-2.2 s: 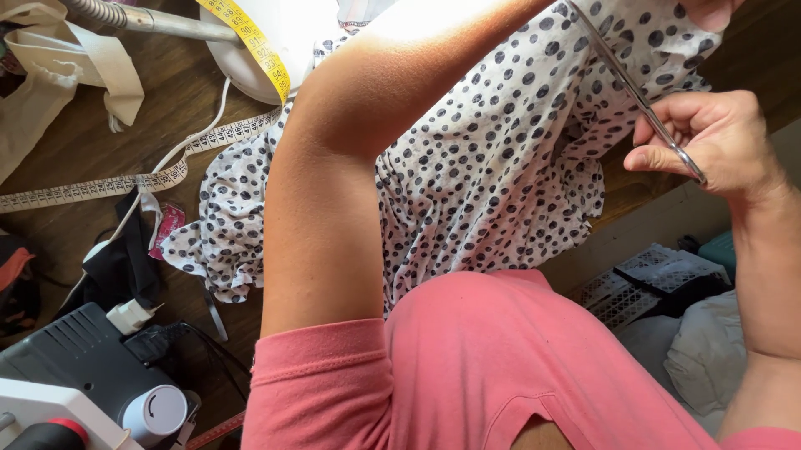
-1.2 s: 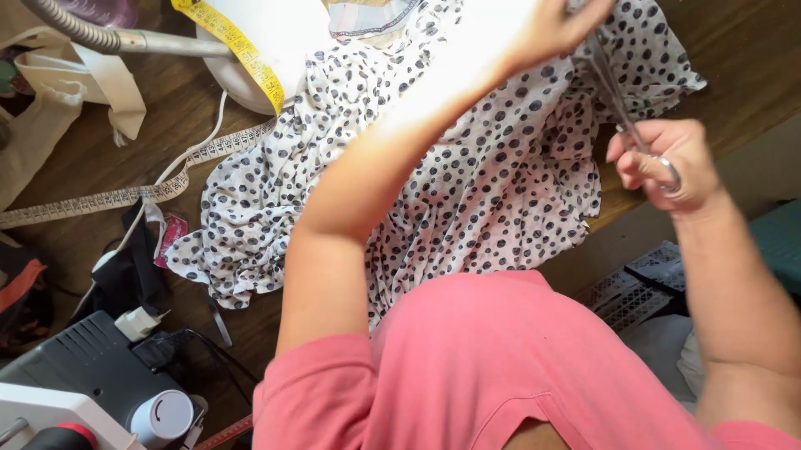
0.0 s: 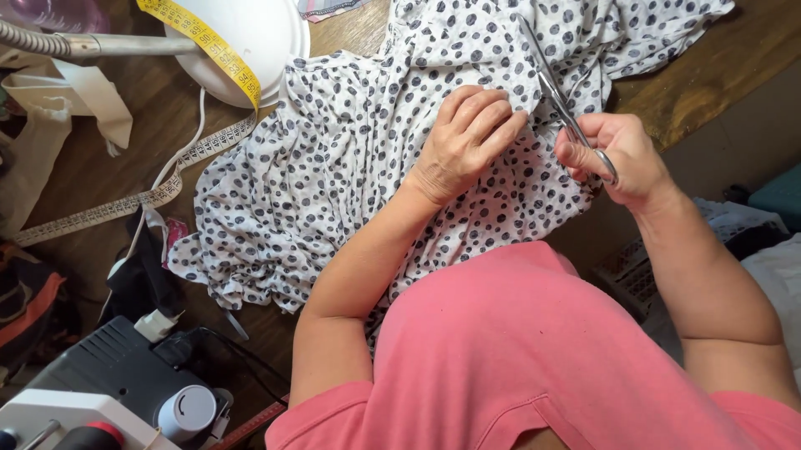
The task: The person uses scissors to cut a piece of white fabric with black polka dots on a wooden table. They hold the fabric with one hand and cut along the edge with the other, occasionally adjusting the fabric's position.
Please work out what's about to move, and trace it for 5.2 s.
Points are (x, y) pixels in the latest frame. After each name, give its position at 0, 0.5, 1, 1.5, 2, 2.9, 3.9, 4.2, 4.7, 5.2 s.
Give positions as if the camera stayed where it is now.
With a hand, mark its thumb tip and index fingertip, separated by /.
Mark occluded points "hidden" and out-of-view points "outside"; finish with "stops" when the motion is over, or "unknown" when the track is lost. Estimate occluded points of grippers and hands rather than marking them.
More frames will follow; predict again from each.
metal scissors: (563, 110) (567, 109) (564, 114) (542, 101) (547, 101) (543, 90) (554, 86) (554, 89) (544, 76) (544, 75)
white polka dot fabric: (407, 150) (402, 151) (401, 149) (398, 148) (393, 147) (392, 148) (418, 178) (418, 149) stops
left hand: (505, 109)/(523, 112) (500, 103)/(519, 101) (495, 88)/(498, 86) (490, 94)/(507, 87) (486, 93)/(506, 87) (492, 98)/(507, 98) (488, 59)/(479, 58) (493, 47)/(478, 39) (466, 34)/outside (461, 19)/outside
right hand: (556, 147)/(558, 149) (551, 155)/(575, 157) (555, 159)/(567, 160) (528, 143)/(551, 145) (531, 149)/(559, 144) (531, 136)/(549, 131) (544, 145)/(557, 133) (542, 152)/(559, 136) (539, 147)/(568, 98) (524, 134)/(561, 88)

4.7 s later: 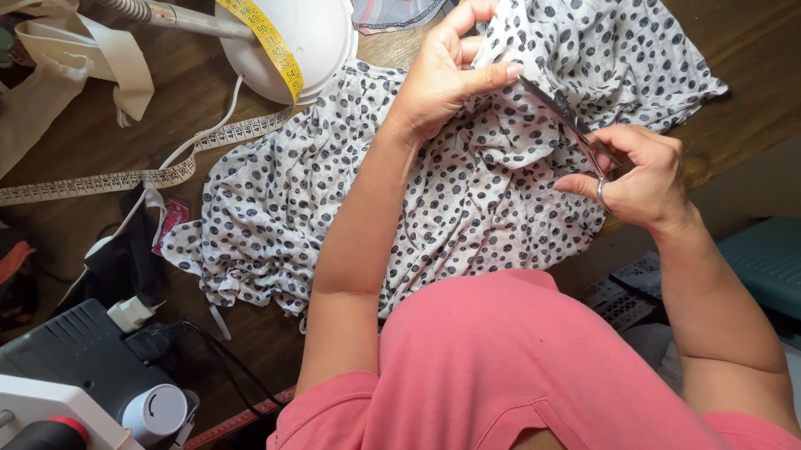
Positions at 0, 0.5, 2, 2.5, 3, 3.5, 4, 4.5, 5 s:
metal scissors: (569, 122) (570, 122) (587, 145) (571, 139) (569, 134) (580, 135) (577, 140) stops
left hand: (520, 73)/(511, 21) (517, 59)/outside (518, 70)/outside (524, 83)/outside (537, 105)/outside (546, 114)/outside (541, 98)/outside (536, 89)/outside (536, 107)/outside
right hand: (555, 186)/(587, 146) (543, 172)/(582, 136) (569, 196)/(609, 160) (557, 203)/(593, 157) (551, 193)/(582, 152) (570, 200)/(581, 180) (567, 208)/(578, 187) (576, 200)/(576, 180) (583, 208)/(577, 184)

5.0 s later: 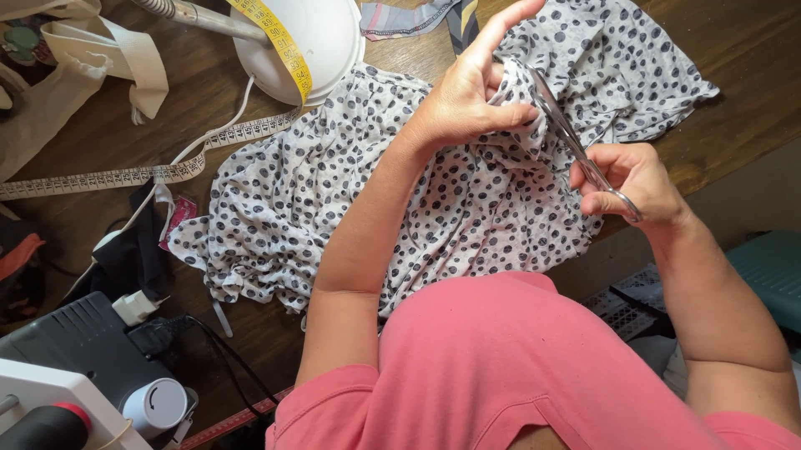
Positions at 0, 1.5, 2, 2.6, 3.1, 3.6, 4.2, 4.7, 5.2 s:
metal scissors: (576, 148) (566, 142) (566, 148) (559, 149) (557, 153) (568, 152) (565, 147) (553, 153) (550, 154)
left hand: (537, 108)/(537, 3) (550, 130)/outside (534, 103)/(539, 5) (526, 119)/outside (534, 133)/(544, 3) (531, 130)/(548, 2) (536, 130)/outside (534, 112)/outside (537, 121)/(534, 2)
right hand: (583, 208)/(576, 186) (565, 202)/(566, 182) (556, 210)/(570, 193) (560, 205)/(543, 185) (551, 210)/(546, 193) (571, 213)/(568, 180) (564, 205)/(581, 172) (534, 205)/(538, 188) (523, 200)/(533, 192)

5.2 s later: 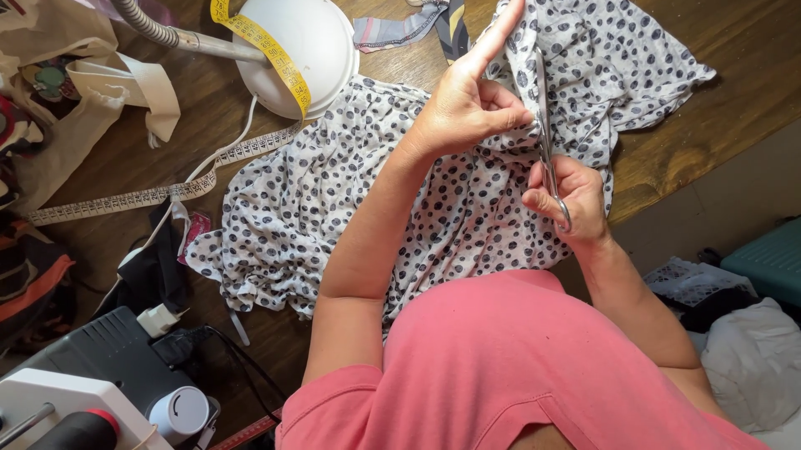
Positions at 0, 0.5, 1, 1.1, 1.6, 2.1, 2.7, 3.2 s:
metal scissors: (547, 148) (548, 153) (548, 157) (546, 160) (542, 159) (551, 155) (550, 158) (552, 164)
left hand: (530, 116)/(515, 2) (538, 128)/(526, 10) (528, 128)/(526, 8) (537, 130)/(530, 15) (533, 135)/(517, 1) (544, 152)/(522, 4) (545, 157)/(525, 4) (548, 135)/outside
right hand: (523, 195)/(533, 186) (537, 206)/(534, 190) (526, 211)/(537, 203) (525, 217)/(538, 208) (533, 216)/(533, 207) (540, 210)/(533, 199) (538, 211)/(540, 201) (531, 220)/(544, 214)

